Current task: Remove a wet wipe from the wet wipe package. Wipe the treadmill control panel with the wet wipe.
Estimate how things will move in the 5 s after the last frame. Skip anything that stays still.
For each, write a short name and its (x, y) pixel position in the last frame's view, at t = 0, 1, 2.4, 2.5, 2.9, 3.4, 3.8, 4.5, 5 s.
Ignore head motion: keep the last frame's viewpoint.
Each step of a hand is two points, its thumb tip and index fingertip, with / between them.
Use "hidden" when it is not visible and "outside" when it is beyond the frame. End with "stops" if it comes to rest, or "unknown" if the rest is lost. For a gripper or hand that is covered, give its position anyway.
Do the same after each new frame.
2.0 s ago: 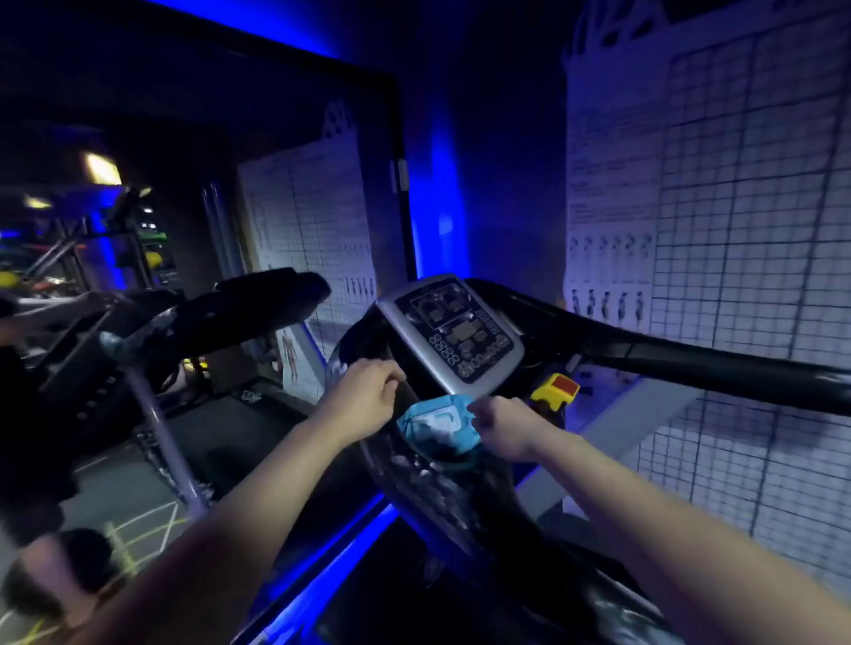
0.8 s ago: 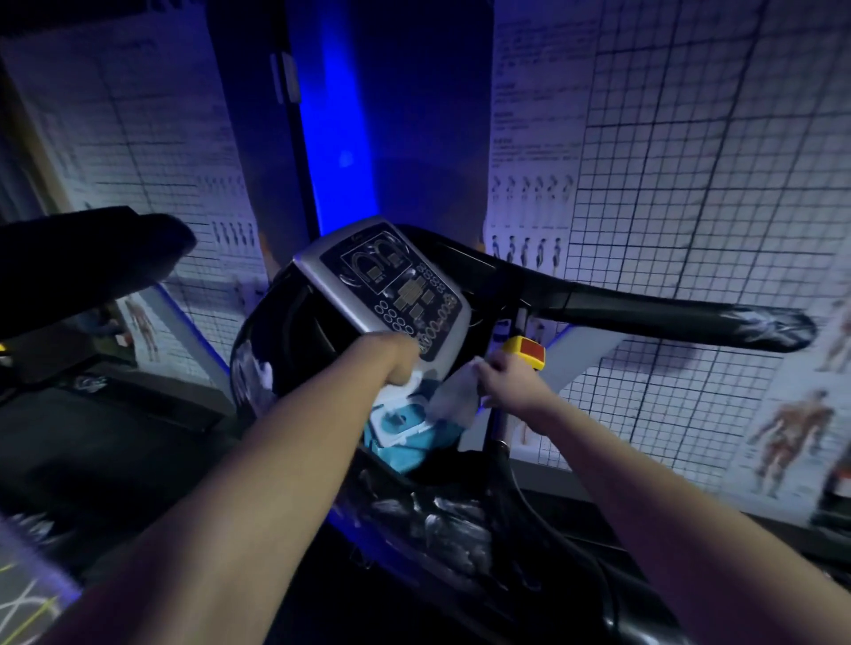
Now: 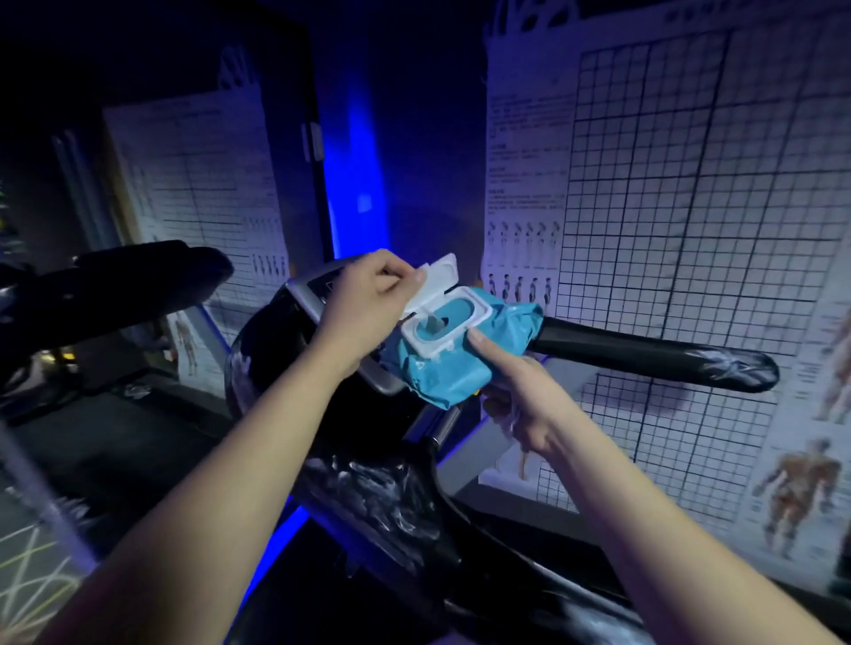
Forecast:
teal wet wipe package: (455, 340) outside (167, 466) (174, 466) (166, 441) (149, 436) (162, 441) (169, 445) (170, 443)
white wet wipe: hidden (207, 600) (238, 325) (237, 326) (223, 345) (222, 338) (227, 348) (236, 363) (236, 357)
left hand: (423, 270)/(417, 287) outside/(75, 640) (122, 449)/(144, 445) (130, 452)/(151, 448) (127, 426)/(153, 424) (115, 409)/(147, 416) (136, 414)/(158, 424) (152, 422)/(167, 429) (149, 416)/(168, 425)
right hand: (471, 336)/(462, 351) (171, 598)/(203, 555) (263, 333)/(244, 327) (265, 333)/(245, 328) (248, 352)/(227, 352) (220, 361)/(228, 341) (220, 377)/(232, 349) (251, 402)/(235, 366) (247, 347)/(246, 338)

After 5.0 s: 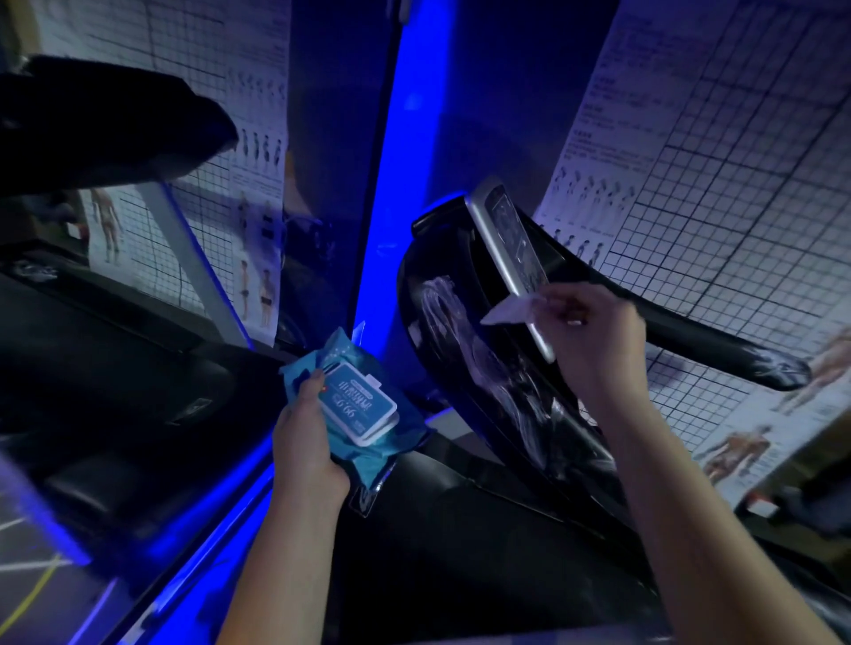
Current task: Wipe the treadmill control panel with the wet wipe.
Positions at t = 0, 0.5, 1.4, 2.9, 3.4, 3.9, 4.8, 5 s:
teal wet wipe package: (356, 410) (363, 404) (360, 404) (345, 397) (357, 398) (363, 396) (375, 408) (373, 404)
white wet wipe: (512, 311) (485, 317) (506, 381) (449, 305) (441, 311) (457, 343) (481, 364) (464, 291)
left hand: (327, 369)/(339, 381) (334, 363)/(340, 376) (330, 369)/(343, 382) (311, 362)/(320, 375) (324, 365)/(332, 379) (331, 362)/(339, 378) (350, 373)/(357, 388) (345, 370)/(354, 382)
right hand: (541, 303)/(538, 289) (499, 334)/(486, 321) (515, 376)/(500, 368) (465, 300)/(442, 301) (460, 312)/(439, 311) (471, 337)/(453, 334) (495, 348)/(482, 343) (480, 278)/(461, 268)

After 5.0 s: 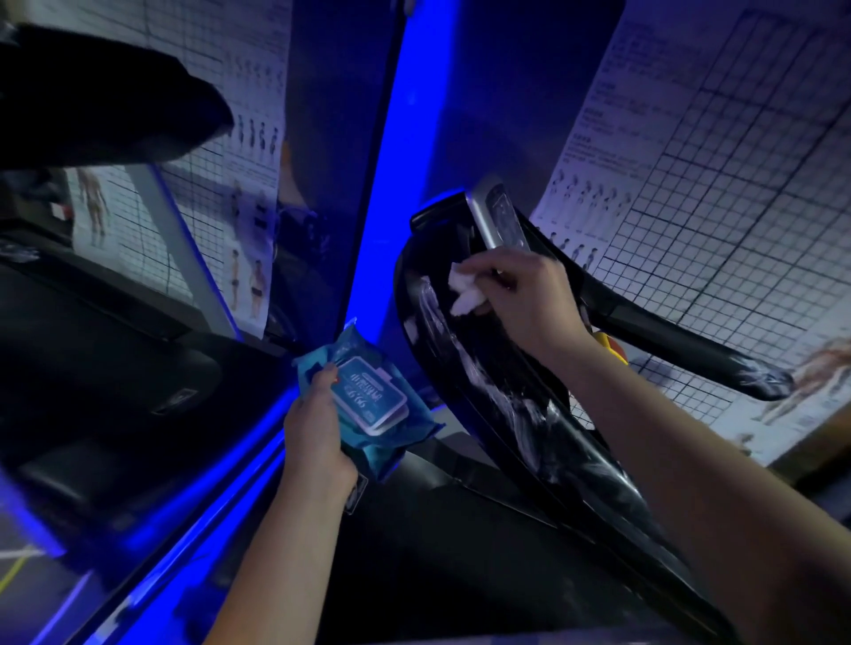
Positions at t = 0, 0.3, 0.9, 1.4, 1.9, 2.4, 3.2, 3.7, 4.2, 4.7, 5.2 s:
teal wet wipe package: (367, 400) (347, 391) (336, 385) (336, 397) (327, 399) (335, 405) (317, 403) (313, 405) (327, 407) (331, 406) (349, 401)
white wet wipe: (465, 289) (423, 268) (414, 286) (413, 269) (421, 318) (409, 328) (397, 339) (401, 333) (395, 289) (446, 392) (479, 399)
left hand: (340, 365)/(348, 377) (316, 354)/(325, 369) (302, 352)/(309, 368) (303, 362)/(311, 379) (294, 364)/(300, 380) (301, 369)/(303, 384) (282, 369)/(288, 385) (277, 370)/(282, 388) (290, 373)/(299, 390) (298, 373)/(301, 389) (318, 366)/(324, 380)
right hand: (482, 276)/(464, 265) (450, 266)/(421, 260) (419, 280)/(410, 282) (420, 269)/(415, 267) (432, 311)/(422, 316) (415, 324)/(416, 325) (419, 334)/(410, 347) (421, 319)/(406, 335) (394, 283)/(387, 281) (459, 386)/(447, 398) (496, 416)/(474, 407)

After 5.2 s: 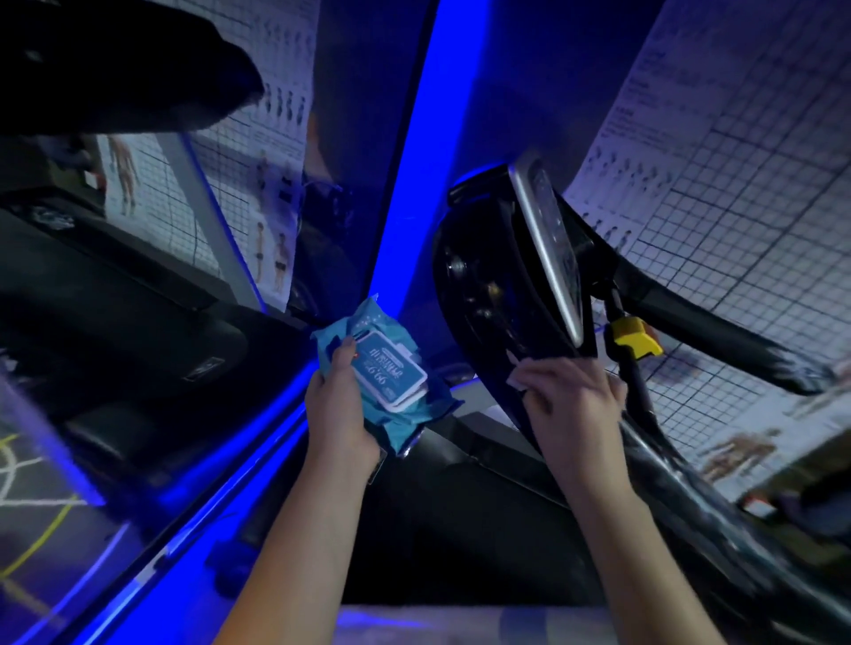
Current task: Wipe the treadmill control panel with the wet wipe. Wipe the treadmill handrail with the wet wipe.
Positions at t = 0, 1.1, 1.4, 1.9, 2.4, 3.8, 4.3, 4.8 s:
teal wet wipe package: (386, 374) (415, 395) (414, 399) (418, 398) (416, 407) (457, 476) (484, 488) (501, 510)
white wet wipe: (519, 376) (540, 387) (515, 367) (556, 357) (598, 408) (590, 461) (579, 460) (579, 454)
left hand: (358, 338)/(360, 352) (395, 356)/(395, 364) (395, 360)/(396, 366) (398, 367)/(406, 366) (400, 373)/(401, 377) (444, 440)/(437, 441) (470, 454)/(462, 448) (484, 475)/(472, 464)
right hand: (535, 394)/(514, 384) (540, 412)/(538, 388) (517, 389)/(513, 368) (564, 380)/(563, 357) (604, 422)/(601, 401) (595, 480)/(585, 462) (582, 491)/(575, 477) (596, 485)/(582, 465)

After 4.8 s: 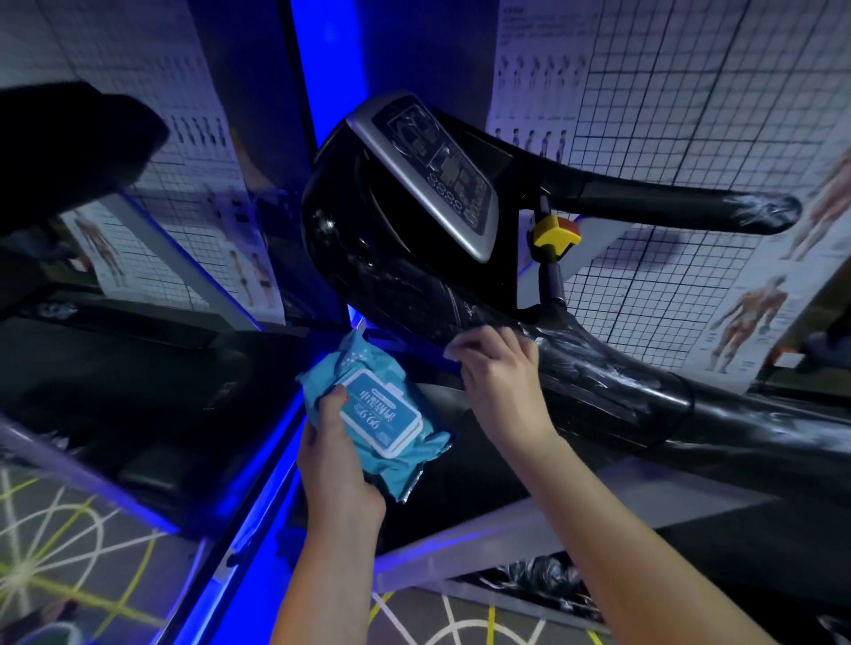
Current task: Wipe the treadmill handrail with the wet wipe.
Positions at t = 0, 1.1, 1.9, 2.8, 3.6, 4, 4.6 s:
teal wet wipe package: (378, 414) (354, 410) (291, 366) (244, 352) (294, 348) (311, 348) (365, 363)
white wet wipe: (453, 351) (452, 287) (447, 298) (305, 219) (390, 253) (497, 321) (557, 353)
left hand: (347, 389)/(349, 386) (322, 380)/(326, 377) (259, 341)/(268, 339) (210, 325)/(226, 325) (265, 317)/(282, 321) (282, 320)/(297, 317) (331, 338)/(333, 327)
right hand: (476, 373)/(456, 359) (464, 301)/(453, 291) (461, 322)/(452, 295) (317, 213)/(316, 219) (405, 253)/(392, 238) (505, 338)/(501, 321) (567, 363)/(560, 344)

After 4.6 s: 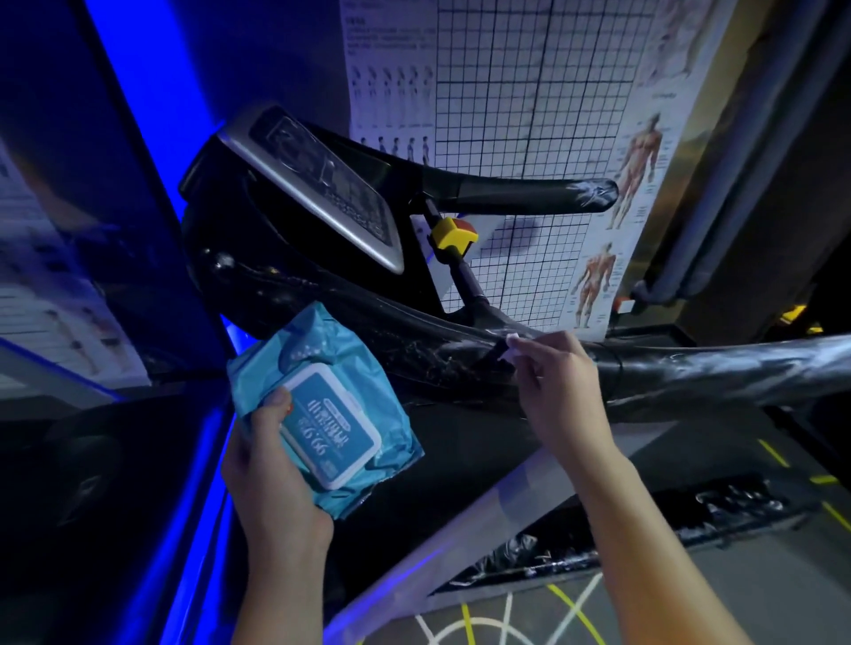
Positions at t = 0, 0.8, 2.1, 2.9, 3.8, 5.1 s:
teal wet wipe package: (327, 412) (411, 448) (438, 461) (411, 471) (345, 441) (349, 436)
white wet wipe: (512, 348) (498, 332) (548, 336) (475, 331) (552, 357) (429, 374)
left hand: (280, 395)/(276, 380) (374, 426)/(361, 412) (404, 431)/(395, 430) (381, 446)/(371, 440) (313, 415)/(308, 401) (320, 414)/(320, 404)
right hand: (523, 356)/(512, 339) (517, 330)/(494, 334) (553, 332)/(542, 333) (487, 341)/(473, 326) (545, 376)/(550, 356) (430, 385)/(425, 370)

